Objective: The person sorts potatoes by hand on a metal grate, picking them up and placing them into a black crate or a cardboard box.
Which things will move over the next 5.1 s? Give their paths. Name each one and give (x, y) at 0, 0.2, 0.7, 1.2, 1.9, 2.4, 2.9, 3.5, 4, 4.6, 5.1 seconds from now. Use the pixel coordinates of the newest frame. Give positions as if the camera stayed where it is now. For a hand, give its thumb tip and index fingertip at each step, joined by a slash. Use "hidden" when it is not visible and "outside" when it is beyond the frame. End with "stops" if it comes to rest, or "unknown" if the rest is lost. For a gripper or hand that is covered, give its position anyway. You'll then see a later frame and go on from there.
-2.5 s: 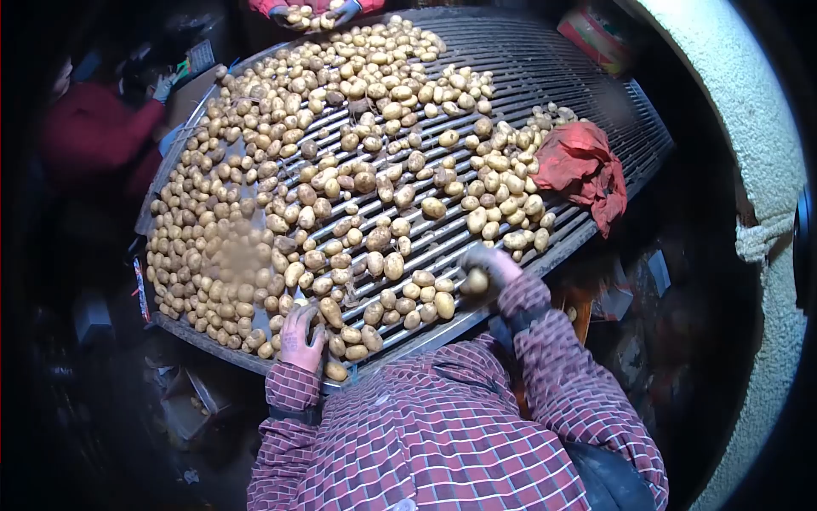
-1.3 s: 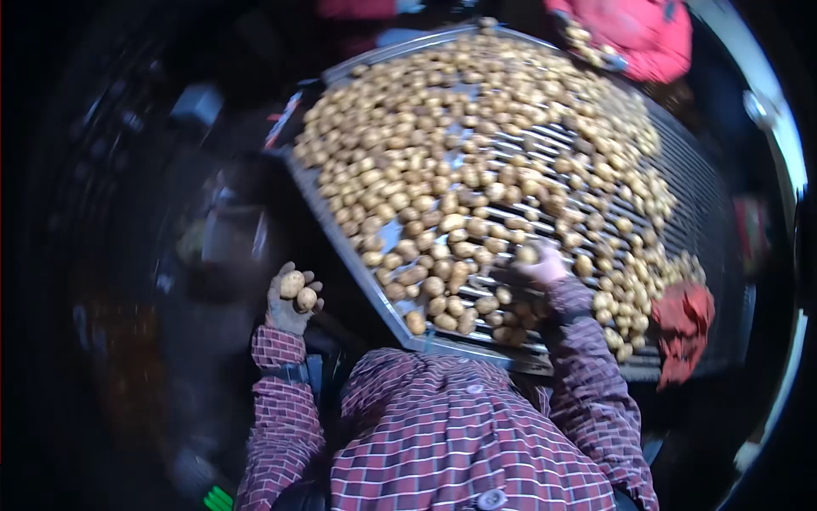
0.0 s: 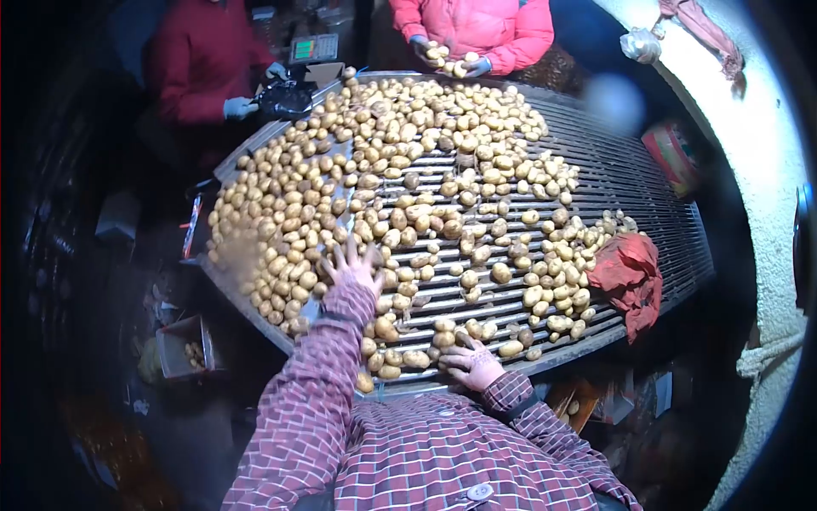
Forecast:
yellow potato: hidden hidden hidden hidden hidden hidden (510, 308) (431, 275) hidden hidden hidden
handful of potatoes: hidden hidden hidden hidden hidden hidden (404, 221) (390, 291) (292, 352) hidden hidden
left hand: (382, 275)/(370, 245) (410, 327)/(409, 293) (408, 338)/(406, 308) (410, 332)/(411, 304) (407, 327)/(411, 303) (406, 321)/(410, 300) (409, 249)/(409, 230) (373, 282)/(404, 275) (256, 345)/(278, 338) (234, 410)/(221, 408) (389, 349)/(392, 331)
right hand: (452, 373)/(442, 363) (459, 320)/(456, 308) (388, 247)/(385, 218) (459, 298)/(458, 286) (491, 255)/(481, 257) (414, 257)/(414, 244) (503, 311)/(503, 301) (416, 290)/(426, 260) (331, 378)/(305, 342) (460, 330)/(461, 313) (481, 346)/(484, 329)

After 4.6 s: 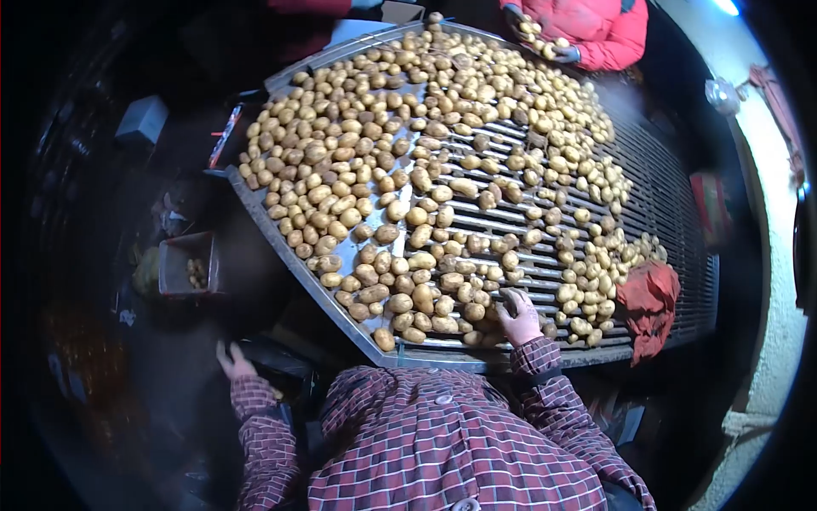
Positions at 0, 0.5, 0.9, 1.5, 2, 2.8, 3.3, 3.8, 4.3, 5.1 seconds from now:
long potato: hidden hidden (417, 301) (290, 301) hidden hidden hidden hidden hidden hidden
handful of brown potatoes: hidden hidden hidden hidden hidden hidden (399, 266) (392, 264) (328, 267) (188, 259)
left hand: (231, 343)/(217, 338) (421, 311)/(429, 293) (417, 313)/(410, 293) (273, 292)/(293, 289) (307, 266)/(305, 252) (374, 304)/(369, 275) (385, 261)/(409, 259) (373, 249)/(399, 251) (311, 262)/(330, 255) (176, 262)/(186, 254)
right hand: (497, 309)/(502, 292) (514, 331)/(521, 314) (441, 324)/(443, 314) (418, 340)/(416, 312) (454, 344)/(456, 325) (456, 272)/(470, 259) (434, 275)/(448, 254) (496, 253)/(502, 235) (478, 190)/(472, 187) (430, 221)/(425, 211)

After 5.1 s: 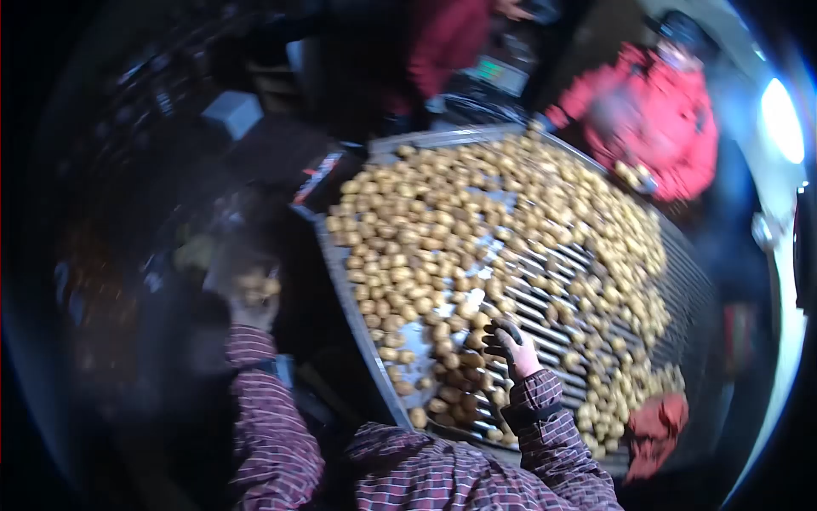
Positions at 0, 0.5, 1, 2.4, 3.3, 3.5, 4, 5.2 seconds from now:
left hand: (245, 284)/(255, 280) (484, 298)/(499, 273) (402, 270)/(397, 259) (298, 262)/(286, 240) (422, 253)/(430, 227) (406, 245)/(419, 223) (400, 249)/(404, 233) (431, 246)/(425, 231)
right hand: (497, 333)/(493, 322) (524, 424)/(552, 407) (530, 421)/(551, 406) (496, 408)/(518, 385) stops

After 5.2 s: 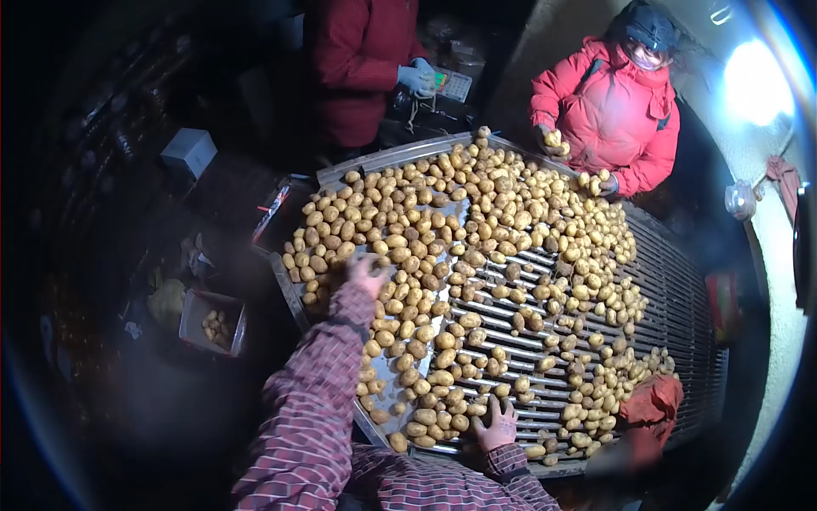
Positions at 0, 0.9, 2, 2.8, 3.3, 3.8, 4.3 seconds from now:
large oval potato: hidden hidden hidden (480, 452) (474, 450) (470, 447) (371, 413)
handful of small potatoes: hidden hidden hidden hidden hidden (393, 349) (354, 420)
left hand: (386, 271)/(378, 257) (402, 369)/(403, 324) (377, 343)/(377, 314) (424, 399)/(423, 377) (393, 357)/(398, 347) (400, 364)/(397, 350) (350, 409)/(362, 401)
right hand: (473, 421)/(493, 397) (424, 453)/(409, 427) (527, 429)/(543, 413) (490, 440)/(500, 421) (507, 449)/(516, 437) (466, 459)/(475, 438) (413, 452)/(416, 423)

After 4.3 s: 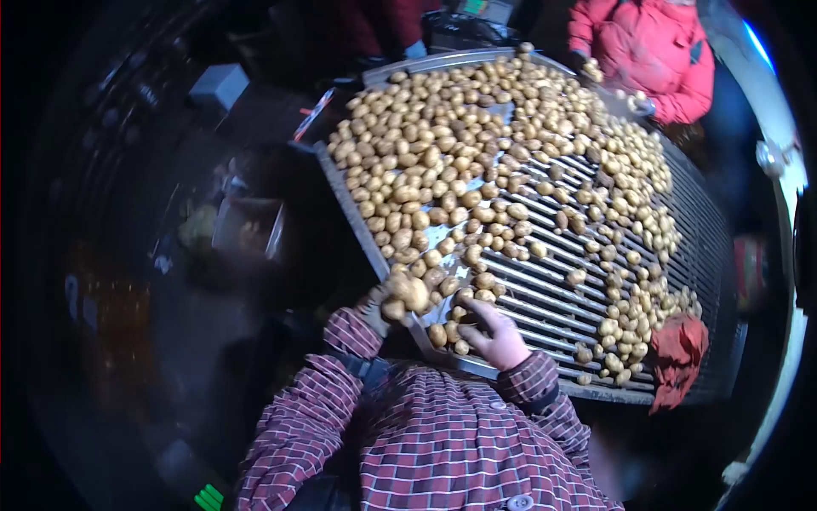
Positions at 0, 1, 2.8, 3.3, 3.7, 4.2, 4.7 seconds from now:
red cloth: (678, 355) (678, 355) (685, 350) (685, 329) (684, 314) (682, 295) (672, 280)
left hand: (393, 283)/(405, 279) (432, 247)/(436, 223) (429, 298)/(408, 279) unknown
right hand: (459, 332)/(464, 299) (528, 351)/(534, 341) (677, 359)/(695, 365) unknown

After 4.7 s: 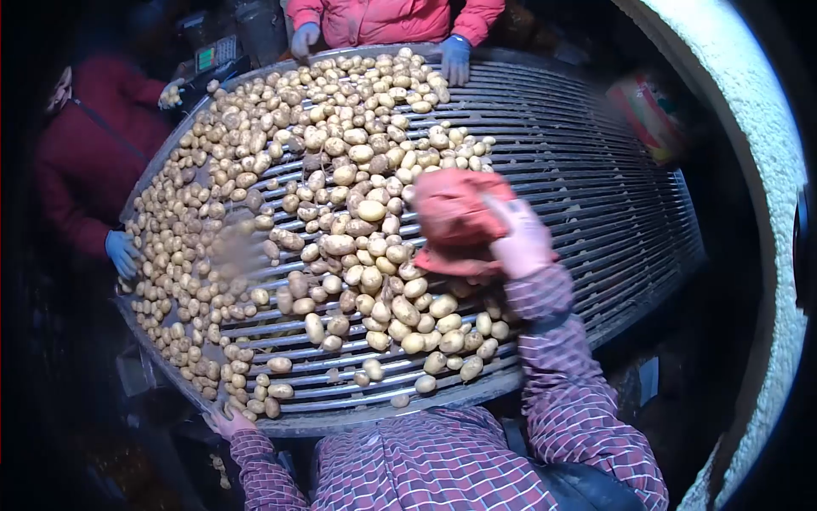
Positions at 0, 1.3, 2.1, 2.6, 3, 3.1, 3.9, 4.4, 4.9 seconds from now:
red cloth: (462, 220) (594, 267) stops
smooth oblong potato: hidden hidden hidden hidden (313, 343) (274, 348) (249, 395) (251, 402) (254, 422)
round yellow potato: hidden hidden hidden hidden (413, 324) (414, 306) (377, 302) (255, 364) hidden
left hand: (226, 406)/(216, 403) (235, 389)/(217, 373) (271, 315)/(262, 285) (317, 278)/(327, 261) (296, 357)/(299, 332) (283, 357)/(273, 327) (258, 388)/(248, 365) (232, 381)/(266, 371) (237, 403)/(269, 378)
right hand: (501, 237)/(488, 200) (516, 283)/(529, 262) (315, 351)/(299, 317) (332, 269)/(333, 246) (401, 332)/(406, 311) (417, 311)/(423, 296) (364, 305)/(369, 286) (262, 367)/(249, 333) (237, 419)/(229, 379)

